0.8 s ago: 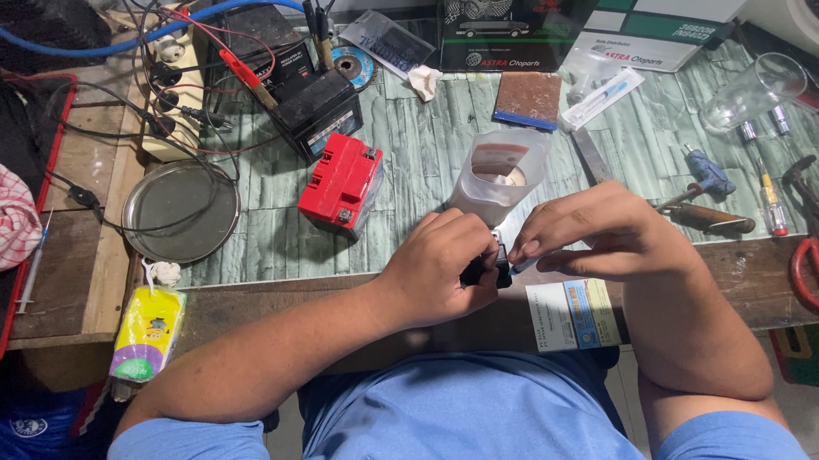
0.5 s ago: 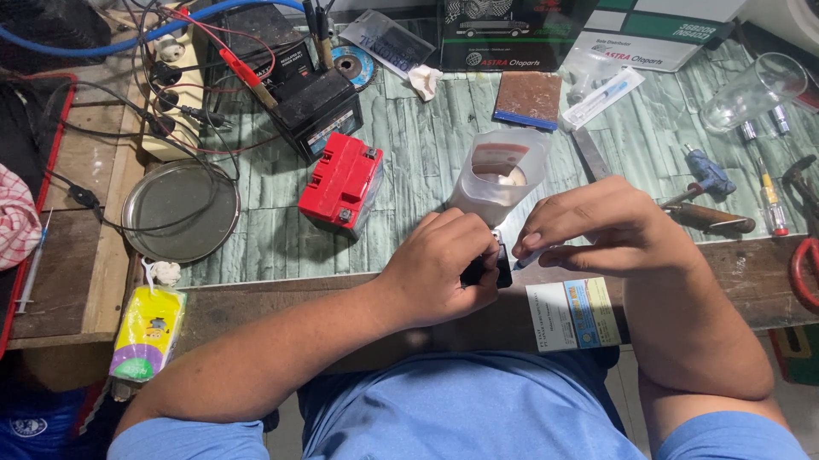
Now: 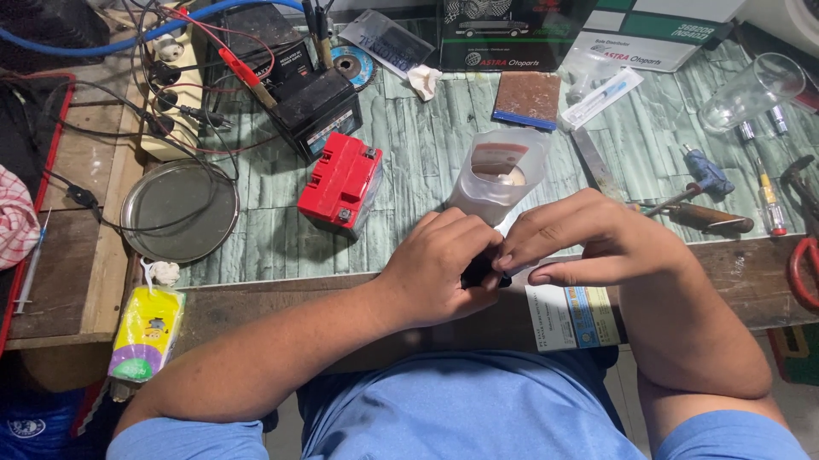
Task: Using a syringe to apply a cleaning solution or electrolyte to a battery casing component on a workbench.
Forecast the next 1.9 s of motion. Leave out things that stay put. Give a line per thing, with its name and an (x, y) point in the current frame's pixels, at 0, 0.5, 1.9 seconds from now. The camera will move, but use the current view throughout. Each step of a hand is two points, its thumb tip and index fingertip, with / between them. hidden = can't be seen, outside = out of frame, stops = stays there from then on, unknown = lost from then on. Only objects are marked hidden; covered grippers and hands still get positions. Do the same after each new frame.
right hand: (534, 283)/(503, 270) (533, 278)/(506, 263) (526, 283)/(543, 263)

